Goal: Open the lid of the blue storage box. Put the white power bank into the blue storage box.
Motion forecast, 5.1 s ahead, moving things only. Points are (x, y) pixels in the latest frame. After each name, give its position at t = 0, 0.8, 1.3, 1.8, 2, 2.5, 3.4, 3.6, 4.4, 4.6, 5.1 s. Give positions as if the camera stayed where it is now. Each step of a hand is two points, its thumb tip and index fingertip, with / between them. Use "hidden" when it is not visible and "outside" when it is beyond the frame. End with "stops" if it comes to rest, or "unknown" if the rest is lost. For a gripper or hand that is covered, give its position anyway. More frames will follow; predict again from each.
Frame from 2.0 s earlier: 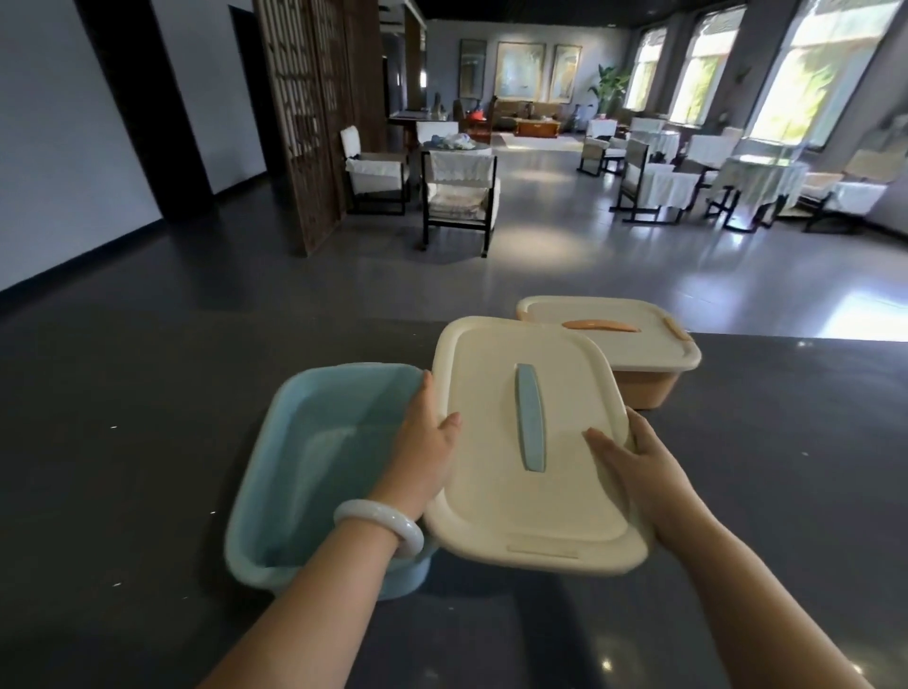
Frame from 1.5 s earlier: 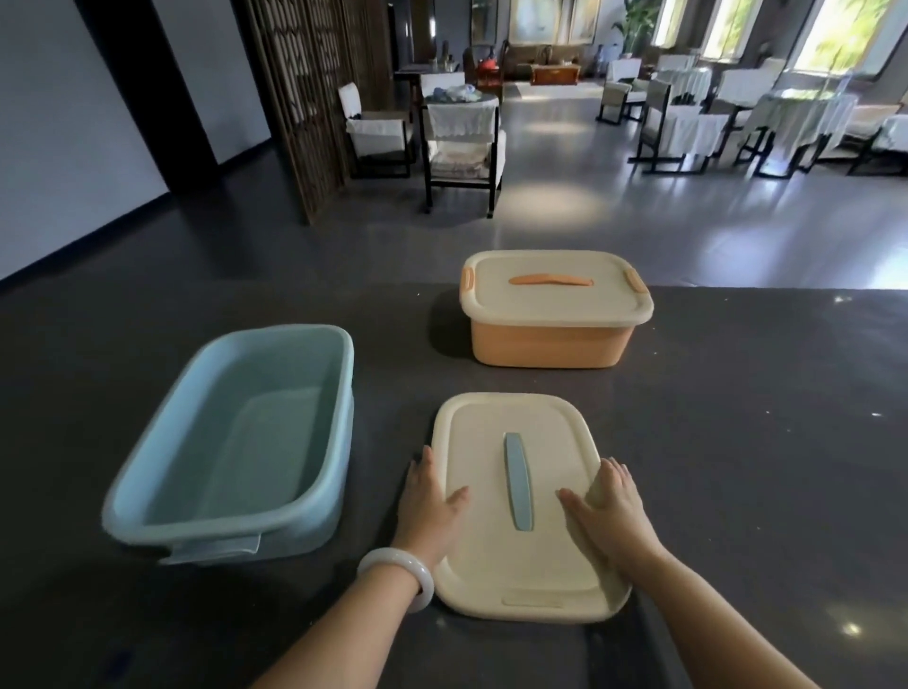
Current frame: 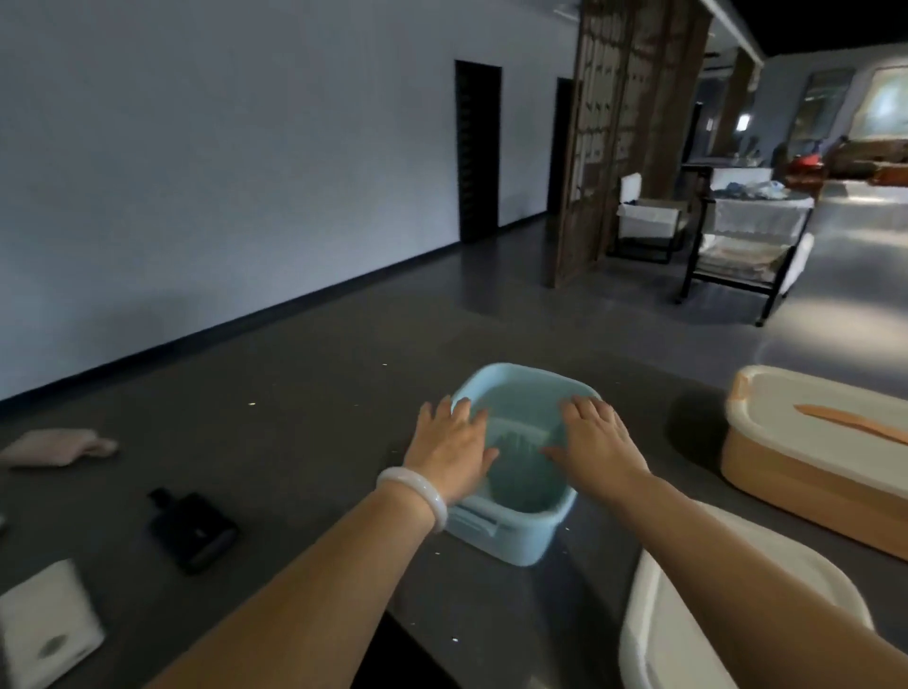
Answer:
white power bank with round display: (45, 625) (45, 625) (45, 625) (42, 630) (40, 629) (26, 641) (7, 615) (11, 600) (6, 576) (4, 576) outside
left hand: (495, 444)/(483, 404) (109, 521)/(95, 480) outside (58, 604)/outside (54, 605)/outside (13, 622)/outside outside outside outside outside outside
right hand: (539, 439)/(562, 393) (174, 497)/(190, 450) (105, 566)/(110, 518) (75, 590)/(88, 534) (62, 597)/(79, 542) (24, 607)/(4, 589) outside/(11, 571) outside/(19, 554) outside/(24, 532) outside/(25, 532) outside/(26, 545)

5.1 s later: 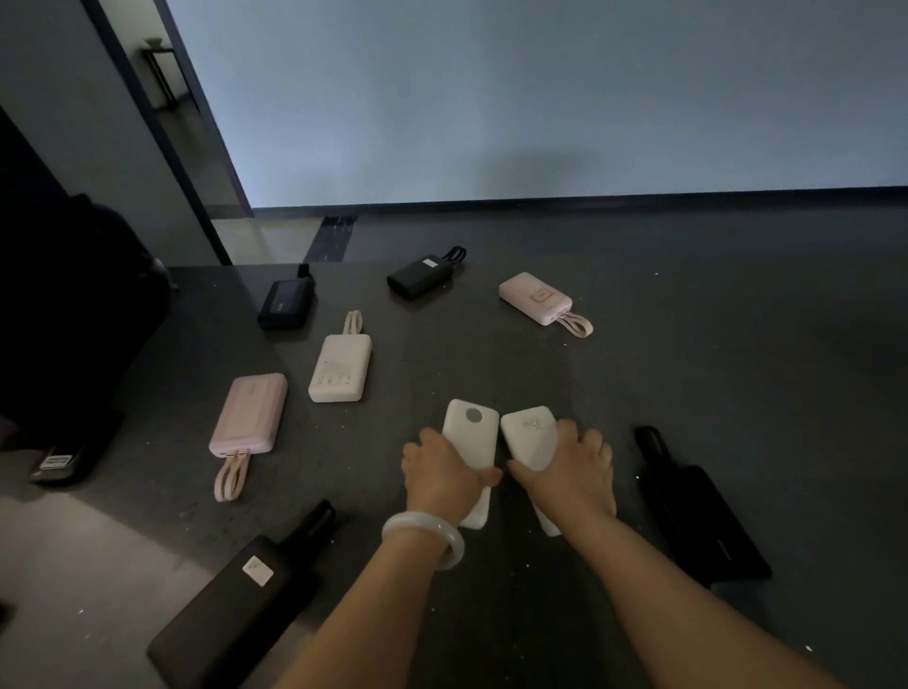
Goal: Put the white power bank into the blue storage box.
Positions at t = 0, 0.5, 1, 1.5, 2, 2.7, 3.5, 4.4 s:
white power bank with round display: (543, 466) (729, 537) outside outside outside outside outside hidden
white power bank with round display: (465, 460) (596, 484) outside outside outside outside outside outside
left hand: (497, 474)/(439, 437) (648, 494)/(587, 455) outside outside outside outside outside outside
right hand: (508, 460)/(560, 421) (661, 508)/(728, 466) outside outside outside outside outside outside

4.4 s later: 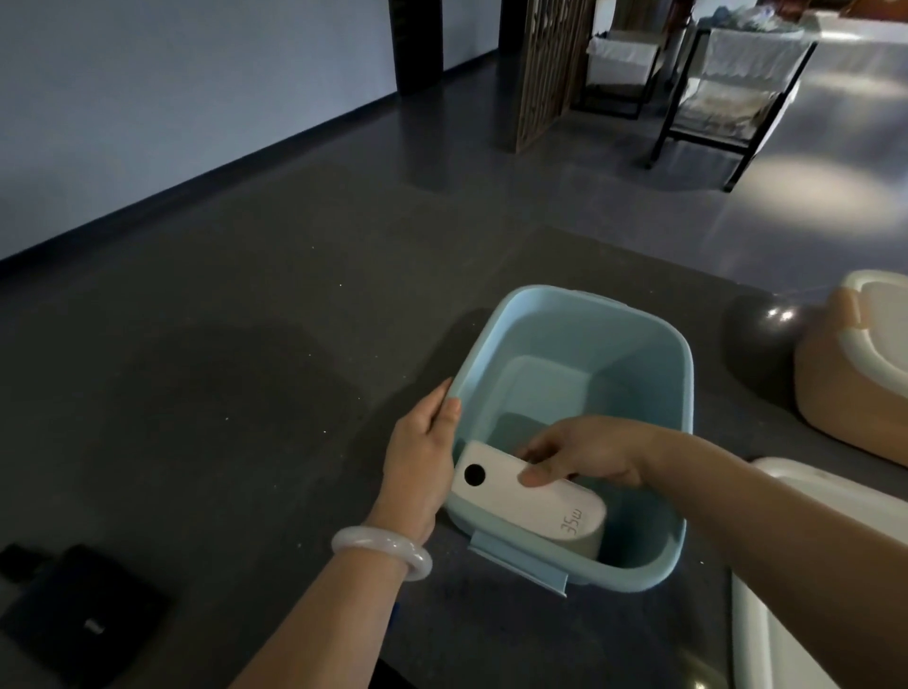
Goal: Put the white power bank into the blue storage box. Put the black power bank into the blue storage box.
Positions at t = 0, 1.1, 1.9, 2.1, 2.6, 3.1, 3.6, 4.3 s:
black power bank with strap: (85, 614) (85, 614) (85, 614) (84, 617) (46, 623) outside outside outside
left hand: (453, 395)/(454, 374) (459, 395)/(463, 387) outside outside outside outside outside outside
right hand: (523, 483)/(510, 470) (521, 454)/(506, 434) (62, 681)/(93, 573) (24, 687)/(113, 538) outside/(1, 578) outside outside outside

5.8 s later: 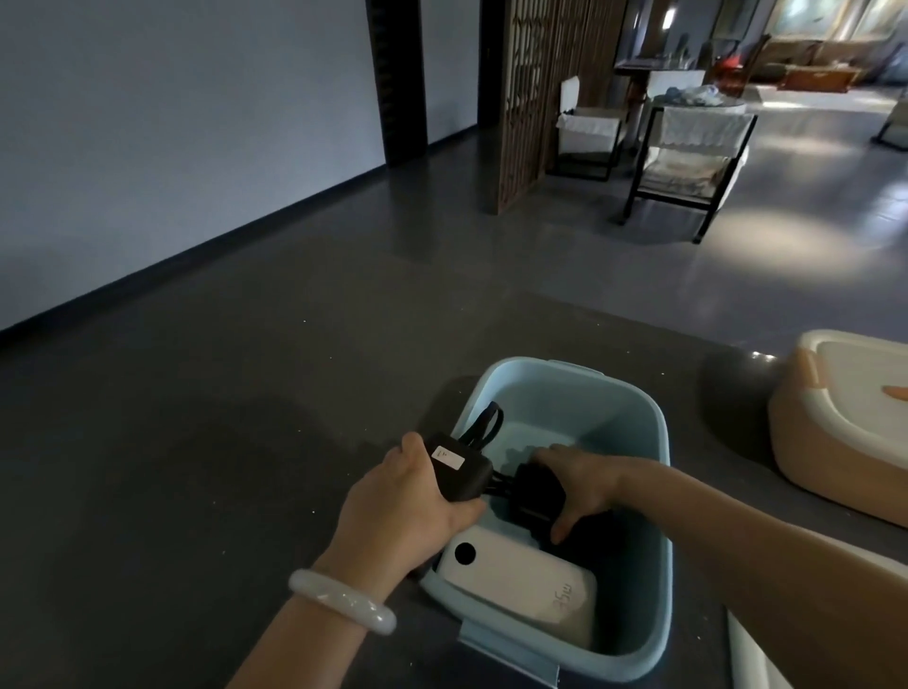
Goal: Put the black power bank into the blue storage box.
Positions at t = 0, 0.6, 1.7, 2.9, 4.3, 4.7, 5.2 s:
black power bank with strap: (556, 504) (551, 521) (565, 508) (519, 492) (511, 532) stops
large black power bank with white sticker: (433, 483) (435, 483) (435, 484) (437, 484) (462, 456) (506, 444) (519, 483)
left hand: (489, 492)/(430, 454) (488, 493)/(430, 450) (487, 492)/(425, 448) (485, 492)/(425, 447) (504, 495)/(471, 420) (536, 488)/(511, 403) (449, 461)/(455, 444)
right hand: (550, 541)/(530, 464) (548, 550)/(526, 482) (518, 493)/(548, 466) (546, 524)/(539, 453) (541, 451)/(514, 365) (518, 491)/(501, 410) (536, 525)/(549, 474)

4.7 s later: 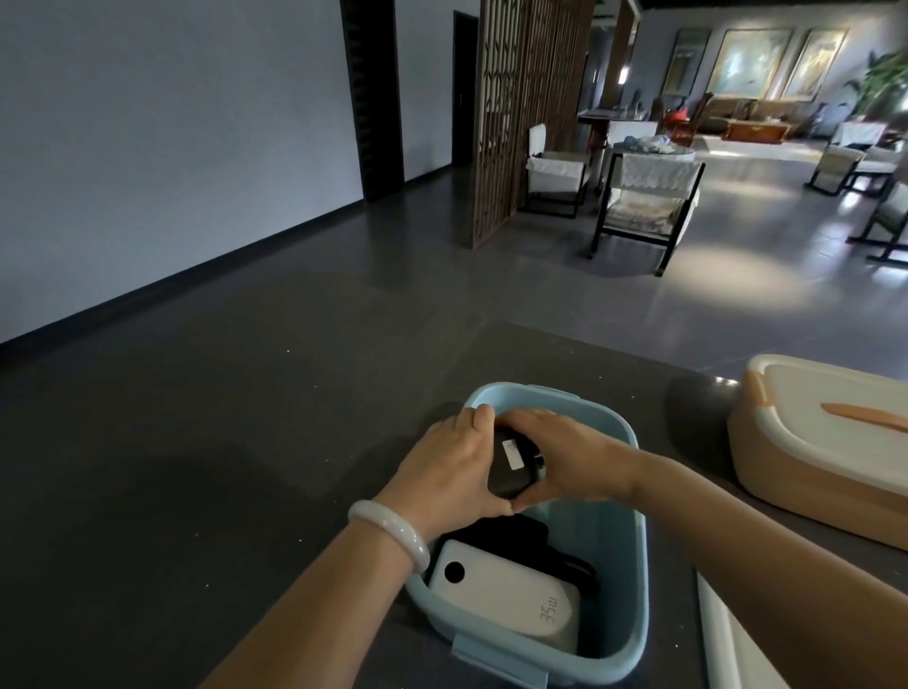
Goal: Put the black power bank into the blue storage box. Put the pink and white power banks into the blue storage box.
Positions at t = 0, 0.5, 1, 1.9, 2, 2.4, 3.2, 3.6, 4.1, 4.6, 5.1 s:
large black power bank with white sticker: (492, 462) (503, 501) (493, 517) (492, 526) stops
left hand: (521, 504)/(495, 423) (439, 481)/(443, 465) (438, 479)/(434, 468) (440, 481)/(442, 471) (444, 482)/(450, 481) (249, 610)/(222, 584) outside outside outside outside outside
right hand: (504, 506)/(486, 430) (521, 541)/(532, 491) (497, 499)/(498, 499) (499, 510)/(495, 497) (494, 478)/(493, 459) (276, 557)/(269, 506) outside outside outside outside outside

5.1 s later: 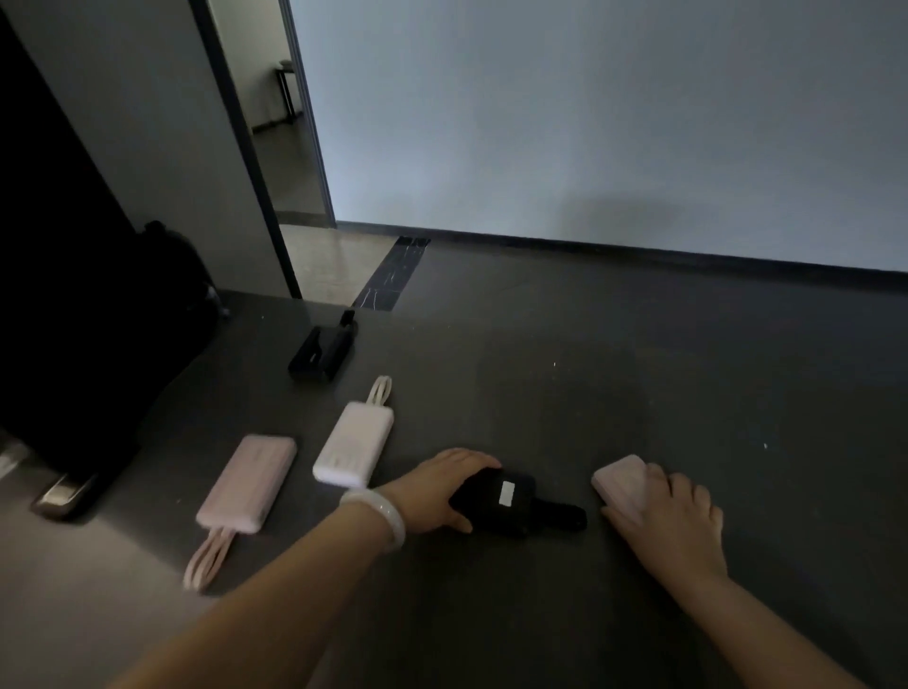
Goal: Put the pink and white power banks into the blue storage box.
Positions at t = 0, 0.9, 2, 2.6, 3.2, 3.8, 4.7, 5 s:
pink power bank with loop cable: (636, 496) (598, 576) (642, 607) hidden hidden hidden hidden hidden
small black power bank with white sticker: (491, 500) (490, 555) (531, 601) outside hidden hidden hidden hidden
left hand: (471, 524)/(499, 462) (501, 595)/(481, 506) (589, 636)/(524, 579) outside unknown
right hand: (602, 501)/(652, 459) (559, 595)/(618, 535) (609, 633)/(659, 570) unknown

